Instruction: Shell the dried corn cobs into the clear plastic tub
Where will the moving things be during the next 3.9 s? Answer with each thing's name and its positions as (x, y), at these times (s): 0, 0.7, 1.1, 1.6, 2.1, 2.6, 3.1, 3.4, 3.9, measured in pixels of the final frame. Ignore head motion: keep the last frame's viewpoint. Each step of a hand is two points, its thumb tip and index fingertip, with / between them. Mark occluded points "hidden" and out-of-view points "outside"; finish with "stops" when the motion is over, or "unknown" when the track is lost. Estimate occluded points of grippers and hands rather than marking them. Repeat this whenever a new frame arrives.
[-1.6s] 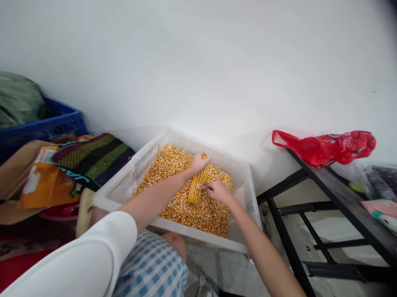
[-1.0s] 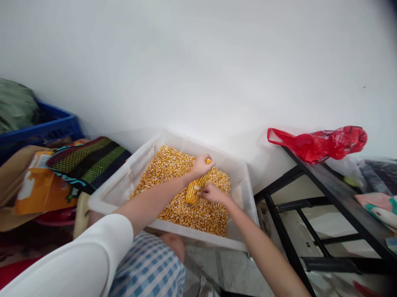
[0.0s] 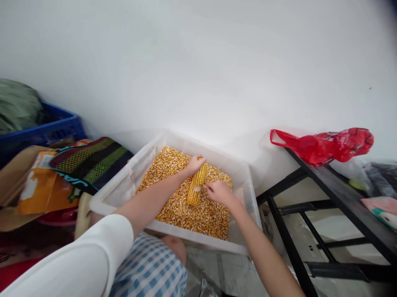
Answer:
dried yellow corn cob: (200, 174) (200, 175) (202, 175) (208, 179) (203, 174) stops
left hand: (205, 159)/(206, 162) (206, 160)/(207, 161) (212, 162)/(213, 164) (221, 170)/(222, 172) (213, 160)/(215, 161) (209, 157)/(210, 159) (210, 158)/(211, 160) stops

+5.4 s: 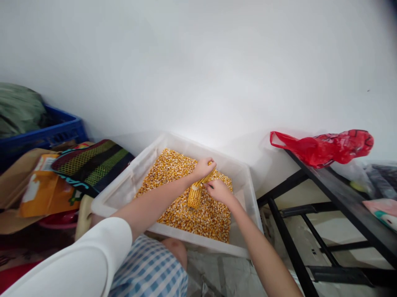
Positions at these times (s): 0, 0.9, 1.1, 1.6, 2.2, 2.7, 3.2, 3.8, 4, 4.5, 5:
dried yellow corn cob: (203, 177) (208, 184) (205, 176) (202, 174) (202, 174) (202, 174) (205, 185) (200, 175) stops
small green-handled prying tool: (207, 186) (204, 196) (208, 187) (209, 183) (208, 184) (207, 182) (207, 190) (211, 188) stops
left hand: (214, 163)/(215, 164) (225, 173)/(222, 177) (215, 161)/(216, 167) (206, 155)/(209, 162) (206, 156)/(209, 162) (208, 158)/(211, 163) (221, 169)/(220, 174) (210, 159)/(208, 163) (208, 156)/(208, 162) (210, 160)/(208, 162) (209, 160)/(209, 163)
right hand: (206, 185)/(208, 192) (204, 200)/(205, 204) (207, 188)/(209, 195) (207, 182)/(208, 188) (207, 184)/(207, 188) (205, 183)/(207, 191) (205, 191)/(206, 198) (206, 189)/(209, 196) (206, 185)/(207, 191) stops

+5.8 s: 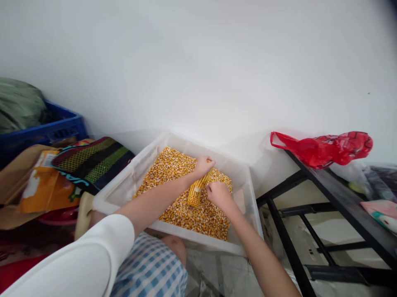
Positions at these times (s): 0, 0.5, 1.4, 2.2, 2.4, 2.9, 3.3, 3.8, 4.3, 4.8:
left hand: (213, 162)/(212, 162) (216, 164)/(215, 164) (213, 161)/(214, 165) (221, 168)/(221, 171) (223, 169)/(222, 174) (223, 168)/(223, 174) (208, 159)/(212, 163) (209, 159)/(212, 163) (212, 159)/(214, 165) (213, 160)/(216, 166)
right hand: (208, 187)/(209, 191) (208, 193)/(206, 195) (206, 188)/(210, 196) (207, 192)/(209, 198) (207, 191)/(209, 197) (206, 196)/(207, 201) (210, 182)/(211, 188) (209, 183)/(211, 188) stops

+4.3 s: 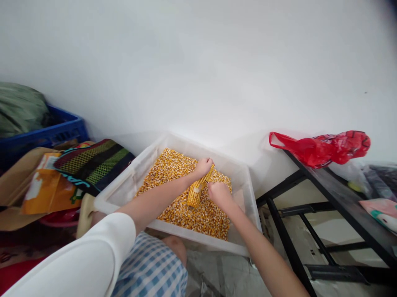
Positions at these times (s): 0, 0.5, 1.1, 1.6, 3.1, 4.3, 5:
dried yellow corn cob: (205, 177) (206, 178) (207, 189) (203, 176) (213, 188) (218, 186) (204, 176)
small green-handled prying tool: hidden hidden (212, 193) (216, 181) hidden hidden hidden
left hand: (211, 159)/(214, 166) (213, 160)/(216, 167) (225, 169)/(225, 176) (208, 158)/(212, 163) (225, 170)/(223, 176) (227, 171)/(223, 177) (213, 158)/(214, 165)
right hand: (210, 187)/(211, 190) (209, 186)/(211, 190) (212, 195)/(214, 200) (213, 180)/(211, 186) (218, 188)/(221, 194) (219, 190)/(217, 195) (240, 179)/(234, 184)

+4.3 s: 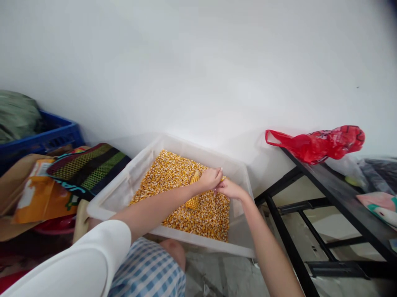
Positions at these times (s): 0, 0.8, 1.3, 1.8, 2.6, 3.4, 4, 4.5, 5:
dried yellow corn cob: (215, 186) (201, 177) (196, 176) (201, 175) (199, 171) (199, 172) (199, 170) (199, 173) (200, 176)
left hand: (223, 170)/(220, 177) (209, 158)/(210, 165) (202, 154)/(204, 163) (213, 159)/(212, 166) (206, 157)/(208, 160) (203, 157)/(206, 161) (202, 157)/(204, 162) (205, 158)/(206, 163) (207, 160)/(208, 166)
right hand: (216, 190)/(214, 195) (236, 178)/(231, 183) unknown

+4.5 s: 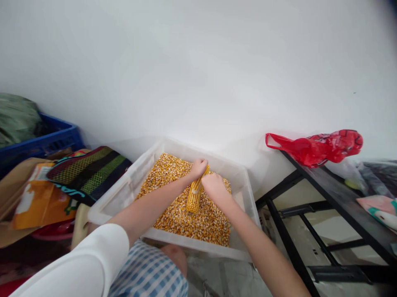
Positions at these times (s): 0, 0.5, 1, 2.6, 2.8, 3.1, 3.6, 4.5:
dried yellow corn cob: (201, 177) (202, 180) (202, 179) (201, 179) (202, 180) (203, 183) (205, 186) (203, 182)
small green-handled prying tool: hidden (212, 173) (216, 181) hidden hidden hidden (223, 180) (219, 180)
left hand: (206, 161)/(208, 167) (209, 163)/(209, 169) (209, 163)/(211, 169) (208, 163)/(210, 169) (210, 164)/(211, 170) (213, 167)/(214, 173) (219, 175)/(218, 180) (214, 168)/(215, 174)

